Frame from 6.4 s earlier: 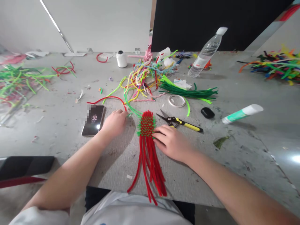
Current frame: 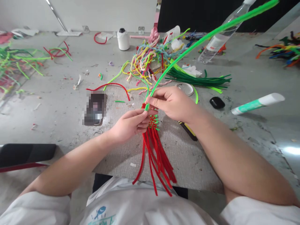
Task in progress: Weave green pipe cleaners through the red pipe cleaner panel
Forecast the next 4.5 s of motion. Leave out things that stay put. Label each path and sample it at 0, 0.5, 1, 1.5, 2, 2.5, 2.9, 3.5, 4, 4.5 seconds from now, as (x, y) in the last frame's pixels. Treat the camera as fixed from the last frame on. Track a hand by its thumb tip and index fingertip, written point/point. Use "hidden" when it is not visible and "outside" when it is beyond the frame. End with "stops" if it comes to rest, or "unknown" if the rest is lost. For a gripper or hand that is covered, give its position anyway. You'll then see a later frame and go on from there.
long green pipe cleaners: (190, 49) (154, 72) (150, 70) (151, 63) (153, 66) (154, 77) (131, 67) (111, 80) stops
short green pipe cleaner piece: hidden hidden (141, 119) (141, 117) (142, 116) (139, 115) (136, 115) (132, 109) (130, 108) hidden
left hand: (154, 112)/(153, 119) (147, 108)/(147, 113) (145, 106)/(151, 106) (144, 105)/(151, 102) (145, 107)/(152, 104) (144, 102)/(148, 109) (135, 97)/(136, 104) (127, 97)/(126, 99) (123, 88)/(124, 100) (124, 89)/(117, 104)
right hand: (138, 100)/(151, 108) (154, 97)/(180, 107) (150, 96)/(166, 109) (147, 92)/(162, 104) (148, 95)/(163, 107) (143, 97)/(155, 106) (137, 121)/(143, 112) (135, 118)/(139, 119) (132, 115)/(137, 121) (136, 126)/(123, 122)

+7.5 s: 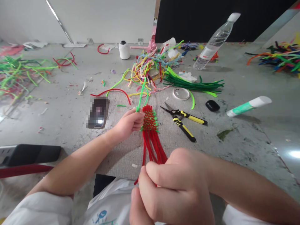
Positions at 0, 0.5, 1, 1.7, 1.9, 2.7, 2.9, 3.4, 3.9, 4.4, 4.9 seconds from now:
long green pipe cleaners: (142, 94) (141, 93) (142, 91) (142, 92) (145, 93) (156, 86) (174, 86) (173, 96) (159, 96) (162, 97) (161, 103)
yellow and black snips: (179, 117) (179, 117) (179, 117) (179, 117) (179, 113) (170, 114) (166, 118) (161, 121) (156, 123) (158, 123) (160, 121)
left hand: (148, 115)/(135, 118) (148, 115)/(135, 118) (146, 109)/(139, 116) (147, 108)/(139, 117) (148, 110)/(139, 119) (148, 108)/(150, 118) (143, 108)/(146, 121) (151, 119)/(143, 128) (151, 122)/(143, 128) stops
right hand: (129, 192)/(148, 201) (131, 191)/(145, 201) (128, 193)/(139, 199) (175, 127)/(176, 107) (179, 119)/(179, 112) (161, 121)/(160, 113) (158, 122)/(159, 118) (157, 124)/(159, 124) (156, 125)/(164, 128) (157, 126)/(162, 127) (157, 125)/(162, 125)

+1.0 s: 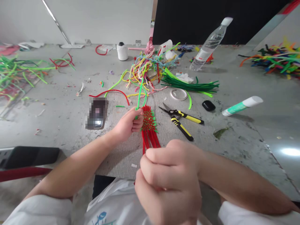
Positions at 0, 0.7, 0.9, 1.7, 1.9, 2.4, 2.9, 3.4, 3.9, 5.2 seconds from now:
long green pipe cleaners: (140, 92) (141, 92) (144, 93) (154, 87) (171, 86) (170, 96) (156, 97) (160, 97) (159, 103) (154, 104)
yellow and black snips: (177, 116) (177, 116) (177, 113) (168, 113) (165, 118) (161, 121) (156, 122) (158, 122) (159, 121) (164, 124)
left hand: (145, 109)/(137, 116) (146, 108)/(138, 117) (147, 110)/(138, 119) (146, 108)/(149, 118) (142, 108)/(144, 121) (150, 119)/(142, 128) (150, 122)/(142, 128) (148, 122)/(144, 128) (149, 121)/(143, 128) (154, 127)/(157, 129)
right hand: (128, 192)/(139, 197) (173, 126)/(173, 107) (177, 119)/(177, 112) (159, 120)/(158, 113) (156, 122)/(158, 117) (155, 124)/(157, 124) (154, 125)/(162, 128) (155, 125)/(160, 127) (156, 124)/(160, 125) (160, 127)/(165, 126)

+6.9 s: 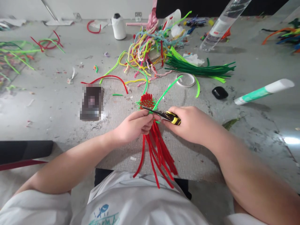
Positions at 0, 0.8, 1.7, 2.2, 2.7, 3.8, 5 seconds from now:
long green pipe cleaners: (165, 92) (170, 82) (163, 81) (163, 81) (152, 81) (153, 81) (140, 81)
yellow and black snips: (170, 117) (165, 117) (171, 112) (170, 79) (155, 78) (153, 101) (146, 110)
left hand: (157, 115)/(156, 122) (149, 114)/(141, 122) (148, 112)/(142, 118) (150, 112)/(145, 117) (147, 105)/(145, 111) (148, 106)/(146, 106) (143, 98)/(144, 99)
right hand: (162, 120)/(167, 122) (155, 120)/(163, 122) (161, 112)/(167, 119) (166, 89)/(168, 87) (155, 89)/(158, 84) (144, 107)/(146, 105) (137, 118)/(140, 107)

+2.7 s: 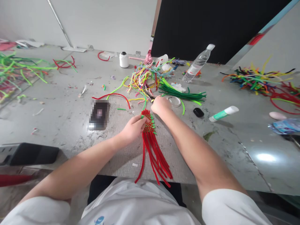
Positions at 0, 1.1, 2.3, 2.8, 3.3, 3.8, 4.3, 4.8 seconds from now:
long green pipe cleaners: (152, 101) (157, 103) (147, 102) (147, 103) (151, 96) (156, 98) (165, 107) (164, 107)
yellow and black snips: (152, 98) (153, 116) (146, 122) (147, 122) (154, 117) (170, 119) (162, 124) (161, 126)
left hand: (148, 119)/(146, 123) (148, 119)/(147, 119) (145, 113)/(146, 114) (146, 115)/(145, 113) (146, 113)/(145, 113) (153, 117)/(148, 124) (151, 124)/(151, 130) (152, 123)/(151, 130)
right hand: (152, 107)/(154, 103) (146, 120)/(147, 119) (139, 129)/(142, 120) (137, 130)/(142, 118) (142, 128)/(146, 116) (163, 130)/(167, 122) (158, 131)/(162, 130) (158, 130)/(161, 130)

